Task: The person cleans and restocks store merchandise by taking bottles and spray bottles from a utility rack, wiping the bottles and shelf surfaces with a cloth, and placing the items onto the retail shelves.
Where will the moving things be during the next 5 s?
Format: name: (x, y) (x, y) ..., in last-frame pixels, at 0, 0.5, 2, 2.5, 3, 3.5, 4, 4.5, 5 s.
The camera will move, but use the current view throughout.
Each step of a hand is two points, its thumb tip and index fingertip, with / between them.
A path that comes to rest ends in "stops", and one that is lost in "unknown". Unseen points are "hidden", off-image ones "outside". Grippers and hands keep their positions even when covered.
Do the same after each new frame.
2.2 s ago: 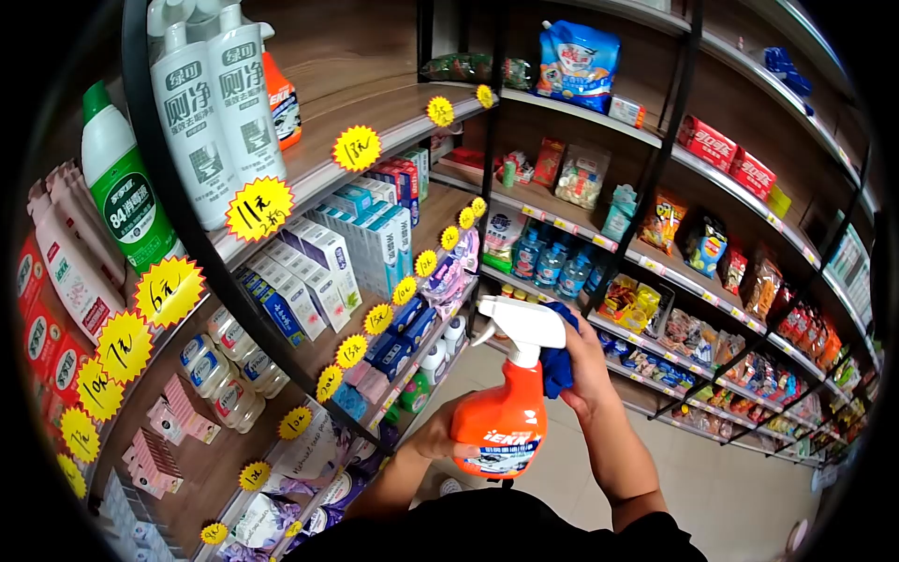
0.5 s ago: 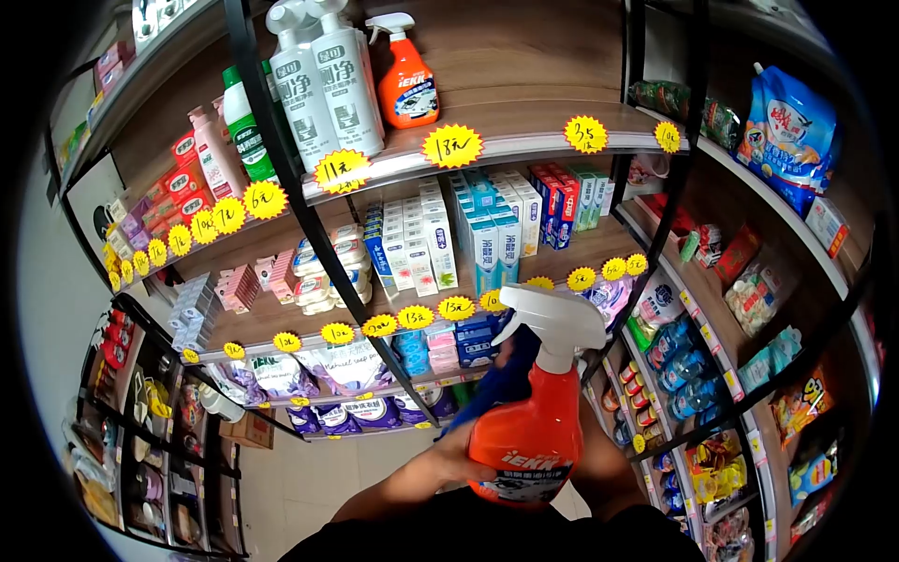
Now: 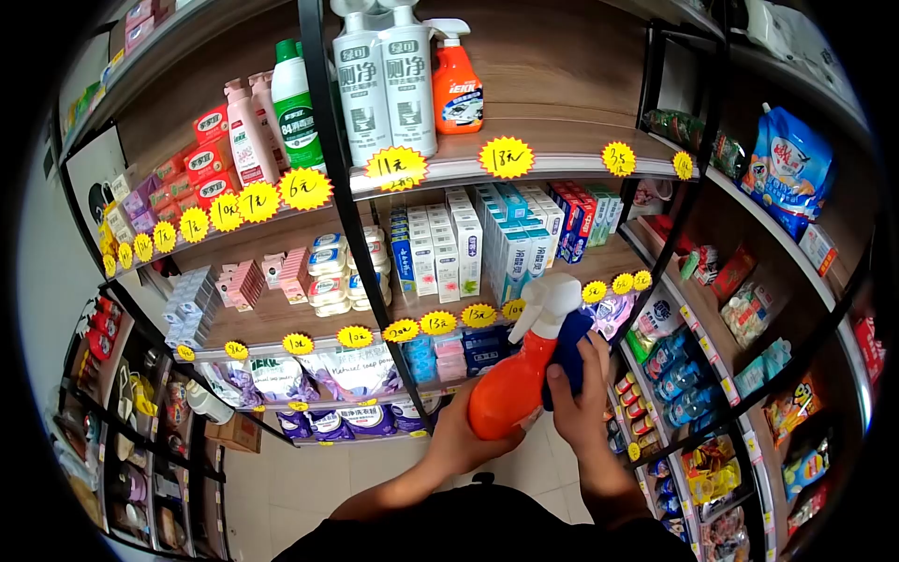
orange spray bottle with white trigger: (514, 379) (459, 368) (516, 371) (546, 421) (537, 387) (546, 382) (500, 336) (535, 218) (576, 71)
blue cleaning cloth: (569, 351) (456, 346) (571, 420) (570, 369) (583, 436) (607, 354) (550, 418) (578, 330) (612, 155)
left hand: (521, 441)/(499, 378) (478, 404)/(440, 350) (488, 407)/(473, 357) (522, 459)/(539, 385) (493, 422)/(540, 369) (482, 390)/(542, 355) (433, 341)/(505, 323) (556, 286)/(474, 198) (573, 111)/(540, 63)
right hand: (549, 371)/(575, 337) (453, 375)/(453, 341) (542, 437)/(583, 411) (560, 411)/(567, 364) (566, 490)/(562, 487) (612, 372)/(603, 343) (531, 450)/(541, 430) (576, 297)/(579, 286) (575, 112)/(561, 88)

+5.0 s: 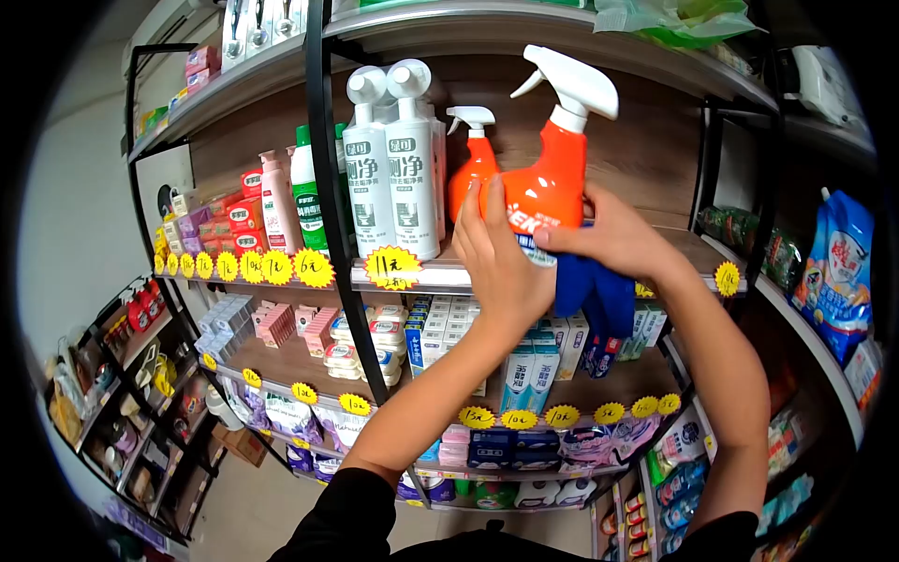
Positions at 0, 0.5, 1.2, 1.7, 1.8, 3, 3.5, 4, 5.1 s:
orange spray bottle with white trigger: (548, 183) (519, 162) (482, 178) (479, 179) (479, 179) (466, 207) (466, 207) hidden hidden
blue cleaning cloth: (594, 289) (568, 218) (531, 233) (536, 239) (536, 239) (410, 459) (236, 530) (190, 479) (150, 333)
left hand: (553, 231)/(497, 176) (504, 197)/(477, 151) (480, 222)/(453, 185) (488, 238)/(462, 204) (487, 236)/(462, 204) (410, 465)/(407, 451) (229, 522)/(228, 516) (173, 470)/(176, 472) (130, 387)/(133, 389)
right hand: (541, 237)/(549, 200) (525, 176)/(522, 167) (490, 194)/(496, 182) (494, 214)/(506, 210) (494, 215)/(505, 209) (392, 431)/(401, 423) (237, 531)/(238, 513) (188, 468)/(188, 470) (148, 326)/(153, 324)

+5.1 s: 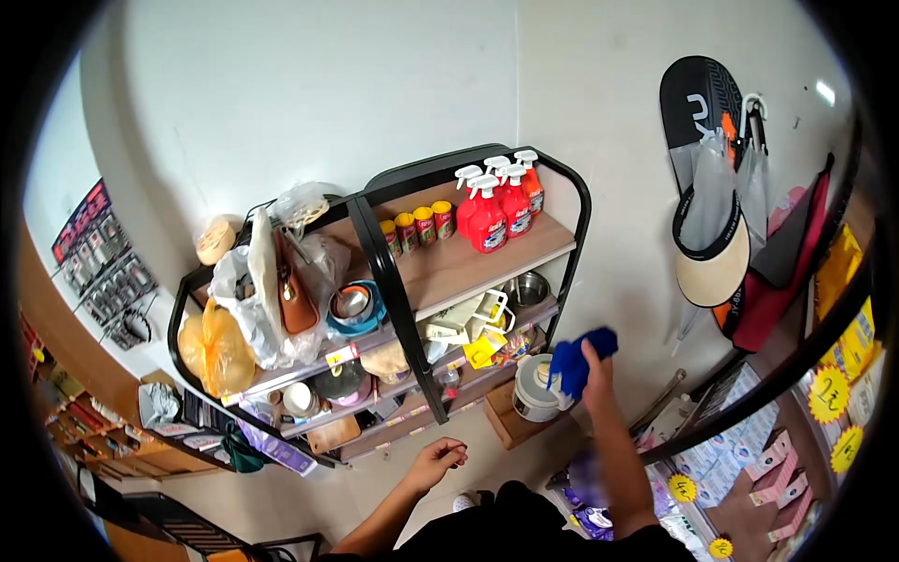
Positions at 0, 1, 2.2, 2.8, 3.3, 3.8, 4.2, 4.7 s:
blue cleaning cloth: (579, 360) (542, 169) (565, 208) (563, 327) (644, 462) outside hidden hidden
orange spray bottle with white trigger: (531, 187) (528, 174) (539, 223) (525, 334) (567, 462) outside outside outside
left hand: (461, 450)/(465, 449) (466, 296)/(468, 297) (530, 250)/(515, 219) (507, 368)/(514, 321) (539, 490)/(578, 449) outside outside outside
right hand: (585, 345)/(588, 335) (521, 177)/(539, 173) (544, 201)/(560, 197) (549, 315)/(569, 308) (622, 460)/(647, 441) outside unknown

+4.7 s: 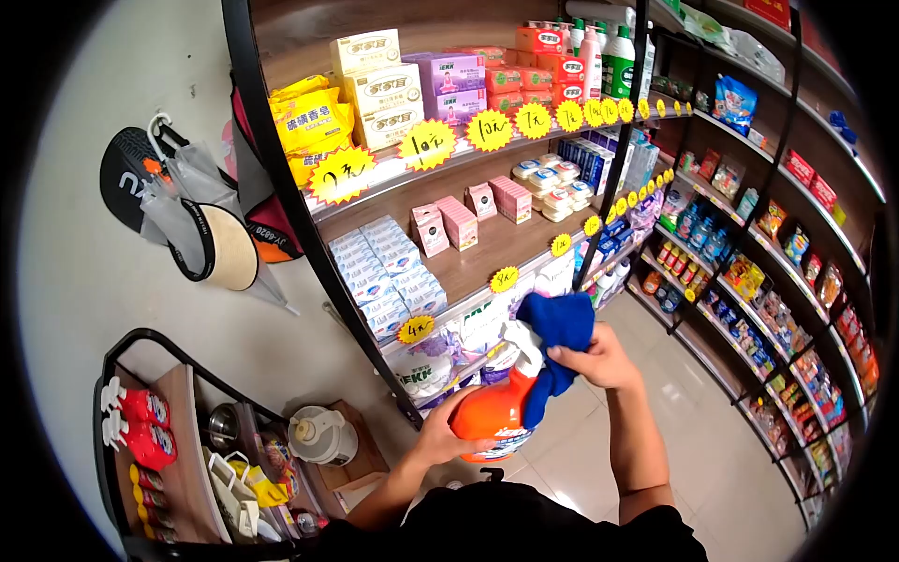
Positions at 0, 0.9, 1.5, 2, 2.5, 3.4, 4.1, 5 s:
blue cleaning cloth: (556, 337) (627, 377) (740, 352) (757, 335) (737, 278) (754, 221) (753, 204) (725, 189)
orange spray bottle with white trigger: (497, 410) (548, 430) (692, 397) (727, 351) (713, 293) (727, 246) (736, 231) (709, 205)
left hand: (494, 444)/(479, 387) (530, 461)/(539, 405) (695, 419)/(687, 375) (727, 373)/(719, 338) (705, 295)/(708, 287) (729, 261)/(719, 236) (742, 244)/(731, 223) (709, 206)/(699, 199)
right hand: (550, 352)/(546, 346) (634, 381)/(616, 336) (725, 360)/(742, 337) (750, 338)/(745, 327) (741, 271)/(730, 261) (748, 218)/(748, 214) (749, 197)/(749, 196) (724, 181)/(709, 174)

